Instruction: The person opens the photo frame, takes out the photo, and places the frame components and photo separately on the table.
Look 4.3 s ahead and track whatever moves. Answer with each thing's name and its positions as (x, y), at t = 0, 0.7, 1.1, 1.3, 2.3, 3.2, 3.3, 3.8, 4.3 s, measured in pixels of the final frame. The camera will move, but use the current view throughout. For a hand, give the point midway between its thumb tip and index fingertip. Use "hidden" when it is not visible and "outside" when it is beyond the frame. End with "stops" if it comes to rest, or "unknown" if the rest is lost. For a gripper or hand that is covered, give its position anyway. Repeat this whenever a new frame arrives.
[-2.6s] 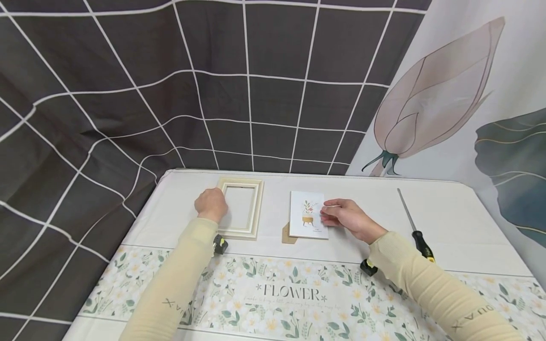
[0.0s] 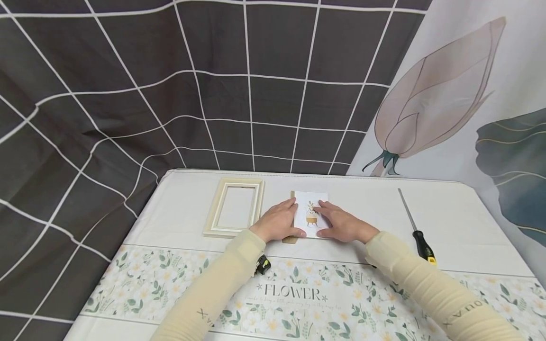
clear transparent cover sheet: (312, 215) (318, 215) (326, 215) (331, 215) (353, 216) (366, 215) (367, 215) (373, 215) (376, 215)
right hand: (319, 222) (326, 221) (333, 222) (337, 223) (360, 224) (371, 223) (372, 224) (379, 224) (383, 224)

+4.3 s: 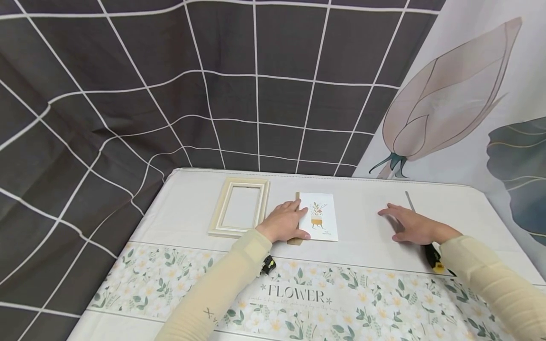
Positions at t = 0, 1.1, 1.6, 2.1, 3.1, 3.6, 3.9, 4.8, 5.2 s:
white photo with potted plant print: (317, 217) (316, 216) (316, 214) (322, 214) (335, 210) stops
brown cardboard backing board: (296, 241) (296, 241) (296, 241) (296, 241) (296, 241) (308, 221) (311, 216) (301, 212) (296, 211)
right hand: (389, 227) (321, 219) (316, 223) (322, 221) (336, 220) (340, 219) stops

